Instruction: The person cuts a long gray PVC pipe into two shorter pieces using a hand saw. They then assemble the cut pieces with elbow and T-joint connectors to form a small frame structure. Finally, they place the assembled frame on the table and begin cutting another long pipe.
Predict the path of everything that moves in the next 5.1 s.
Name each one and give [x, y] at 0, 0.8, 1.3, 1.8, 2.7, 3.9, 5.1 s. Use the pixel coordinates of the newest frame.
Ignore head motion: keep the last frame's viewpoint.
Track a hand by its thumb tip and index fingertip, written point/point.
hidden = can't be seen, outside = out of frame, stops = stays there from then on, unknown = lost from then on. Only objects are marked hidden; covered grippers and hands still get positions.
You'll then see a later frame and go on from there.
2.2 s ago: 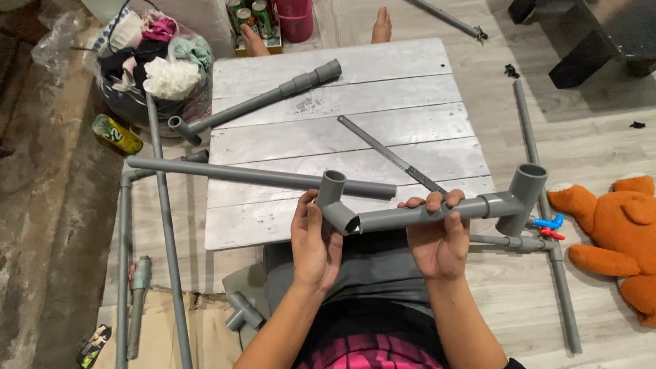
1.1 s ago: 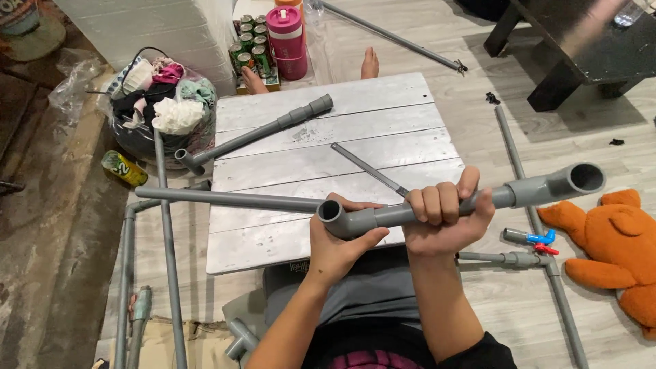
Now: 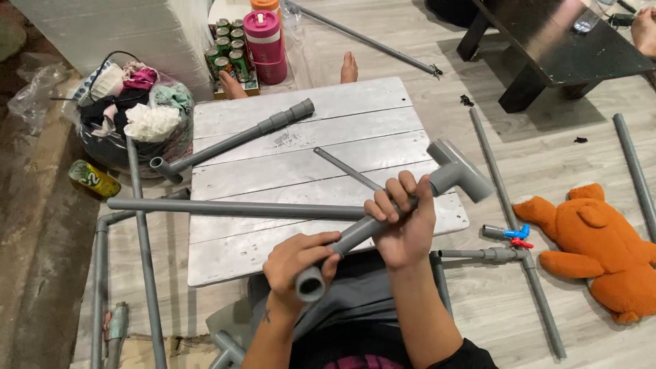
gray PVC T-joint: [313, 277] [288, 275] [254, 308] [269, 315] [262, 277] [258, 305] [257, 245]
gray PVC T-joint: [458, 171] [432, 198] [400, 239] [405, 229] [428, 250] [423, 274] [385, 227]
short gray PVC pipe: [381, 215] [362, 229] [333, 264] [341, 262] [343, 261] [339, 279] [323, 239]
left hand: [338, 248]/[331, 251] [307, 242]/[313, 242] [282, 285]/[283, 279] [293, 285]/[299, 282] [278, 258]/[295, 260] [274, 279]/[272, 291] [276, 231]/[269, 233]
right hand: [428, 177]/[415, 196] [393, 211]/[378, 199] [394, 235]/[382, 235] [384, 216]/[387, 235] [416, 228]/[410, 245] [405, 249]/[397, 264] [360, 220]/[370, 222]

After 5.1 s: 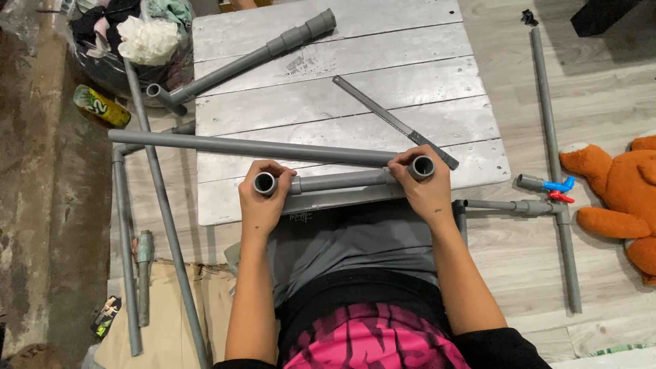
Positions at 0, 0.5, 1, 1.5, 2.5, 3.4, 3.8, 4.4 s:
short gray PVC pipe: [461, 225] [461, 225] [461, 225] [461, 223] [517, 109] [483, 111] [488, 121] [488, 128]
left hand: [290, 170]/[282, 171] [268, 175]/[287, 168] [273, 185]/[279, 176] [283, 193]/[272, 171] [287, 192]/[272, 169] stops
right hand: [387, 161]/[399, 163] [424, 160]/[409, 158] [484, 198]/[477, 192] [454, 238]/[461, 233] [433, 112]/[443, 153] [427, 109]/[443, 149] [424, 111]/[437, 150] [423, 113]/[432, 149]

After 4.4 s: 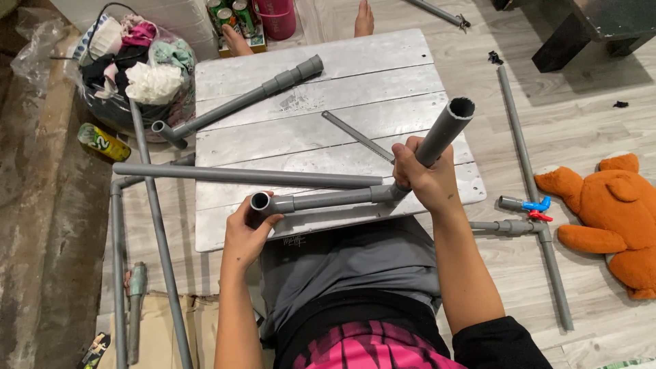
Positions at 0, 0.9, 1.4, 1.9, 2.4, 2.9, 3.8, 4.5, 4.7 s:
gray PVC T-joint: [266, 204] [269, 206] [269, 198] [255, 203] [260, 202] [259, 204] [253, 214] [251, 218] [253, 227]
gray PVC T-joint: [393, 192] [392, 193] [394, 194] [383, 199] [380, 199] [379, 200] [378, 198] [374, 196] [379, 218]
short gray PVC pipe: [331, 199] [331, 201] [334, 196] [323, 201] [320, 200] [319, 202] [314, 210] [312, 211] [316, 219]
short gray PVC pipe: [433, 147] [433, 148] [415, 122] [409, 158] [422, 160] [419, 158] [419, 161] [406, 154] [406, 168]
long gray PVC pipe: [248, 175] [234, 163] [277, 109] [293, 169] [57, 217] [86, 182] [120, 150] [128, 119] [112, 104]
left hand: [282, 216]/[271, 195] [243, 169]/[228, 159] [254, 199]/[249, 179] [288, 239]/[292, 216] outside [12, 192]/[40, 119] [121, 150]/[124, 88] [124, 118]/[155, 81] [146, 119]/[169, 106]
right hand: [396, 143]/[406, 173] [386, 193]/[387, 182] [380, 187]/[380, 184] [368, 200]/[375, 196] [368, 200]/[375, 195] [367, 201]/[375, 196] [368, 198]/[375, 194] [362, 198]/[361, 187] [386, 168]/[394, 140]

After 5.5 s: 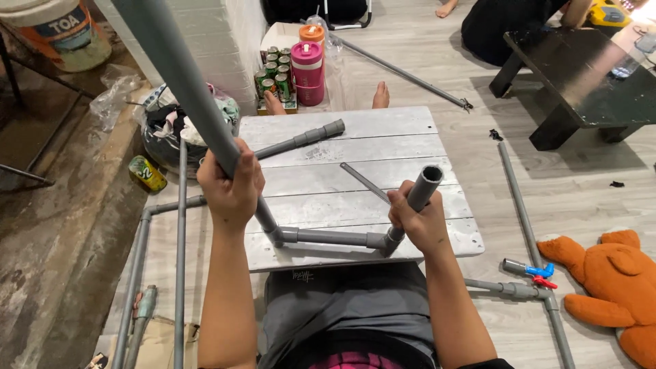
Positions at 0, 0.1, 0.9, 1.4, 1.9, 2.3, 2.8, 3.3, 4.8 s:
gray PVC T-joint: [279, 236] [276, 235] [329, 176] [328, 179] [312, 165] [317, 156] [312, 173] [265, 169] hidden
gray PVC T-joint: [386, 242] [385, 239] [406, 135] [400, 137] [373, 140] [354, 127] [304, 95] [306, 85] hidden
short gray PVC pipe: [331, 238] [331, 235] [365, 152] [363, 156] [344, 153] [332, 145] [300, 125] [287, 121] hidden
short gray PVC pipe: [414, 205] [407, 193] [429, 79] [414, 81] [401, 80] [393, 89] [372, 108] [368, 119] [374, 52]
long gray PVC pipe: [210, 123] [214, 115] [329, 48] [313, 59] [335, 71] [403, 82] [459, 192] [397, 229] [565, 161]
left hand: [248, 150]/[255, 163] [254, 152]/[261, 162] [345, 69]/[336, 74] [340, 130]/[330, 131] [325, 162]/[319, 155] [330, 156]/[322, 133] [323, 159]/[325, 152] [296, 171]/[307, 167] [256, 227]/[248, 215]
right hand: [390, 190]/[395, 212] [393, 202]/[400, 193] [433, 223]/[428, 221] [430, 224]/[427, 222] [450, 206]/[451, 194] [504, 199]/[539, 173] [541, 208]/[571, 199] [492, 278]/[494, 276] [466, 228]/[469, 250]

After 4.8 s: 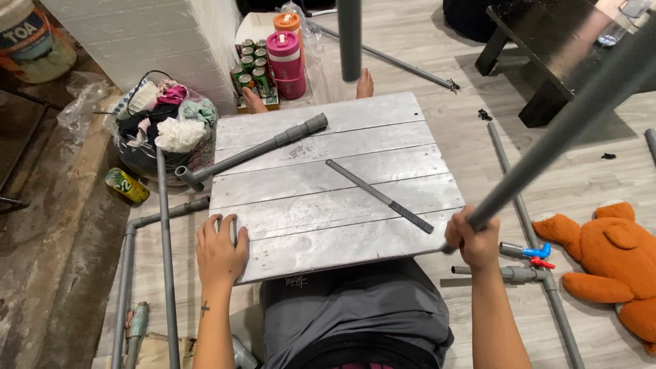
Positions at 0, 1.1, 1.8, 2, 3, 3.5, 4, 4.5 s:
gray PVC T-joint: hidden hidden hidden [141, 5] [216, 138] [213, 221] [190, 208] [172, 227]
gray PVC T-joint: hidden hidden hidden hidden [264, 251] [328, 266] [307, 269] [304, 263]
short gray PVC pipe: hidden hidden hidden [145, 85] [235, 187] [267, 243] [248, 240] [235, 245]
short gray PVC pipe: [350, 36] [290, 36] [248, 59] [231, 171] [332, 241] [408, 229] [452, 224] [351, 220]
long gray PVC pipe: [554, 138] [459, 90] [461, 77] [371, 136] [422, 119] [391, 123] [351, 131] [289, 137]
left hand: [243, 229]/[234, 218] [244, 228]/[237, 217] [198, 85]/[133, 39] [175, 78]/[157, 72] [269, 189]/[264, 207] [291, 223]/[295, 249] [268, 223]/[271, 247] [259, 226]/[264, 249]
right hand: [457, 214]/[461, 236] [418, 158]/[426, 177] [456, 183]/[462, 193] [485, 219]/[488, 223] unknown

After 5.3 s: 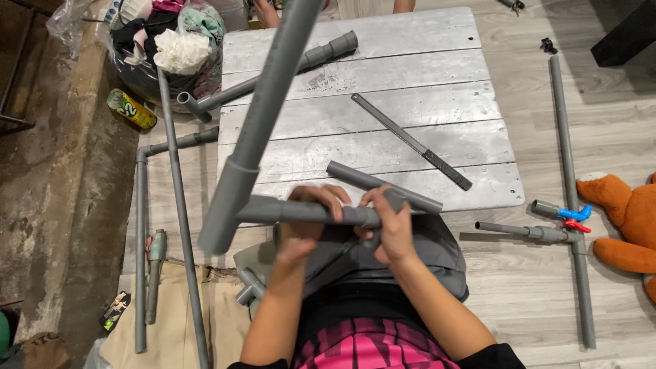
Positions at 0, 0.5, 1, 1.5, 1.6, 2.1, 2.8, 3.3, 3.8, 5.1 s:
gray PVC T-joint: [230, 207] [263, 231] [272, 229] [264, 235] [264, 236] [256, 222] [280, 222] [263, 207] stops
gray PVC T-joint: [377, 213] [422, 210] [436, 230] [427, 214] [424, 211] [463, 194] [458, 193] [445, 207] [460, 246] [471, 153]
short gray PVC pipe: [308, 212] [344, 225] [346, 230] [340, 229] [338, 230] [385, 181] [386, 179] [374, 212] [370, 238] [368, 261]
long gray PVC pipe: [279, 72] [227, 101] [175, 105] [116, 143] [121, 145] [160, 97] [366, 106] [351, 107] stops
left hand: [314, 225]/[311, 203] [258, 227]/[262, 159] [271, 186]/[268, 219] [256, 199]/[255, 229] [257, 200]/[256, 229] [244, 177]/[243, 196] [303, 193]/[291, 184] [365, 219]/[367, 197] [345, 242]/[344, 236] [339, 248]/[349, 234]
right hand: [379, 189]/[374, 204] [405, 196]/[409, 211] [413, 210]/[416, 225] [401, 203]/[412, 220] [402, 202]/[410, 220] [443, 177]/[452, 187] [442, 180]/[451, 173] [429, 198]/[435, 194] [433, 241]/[446, 234] [462, 168]/[467, 139]

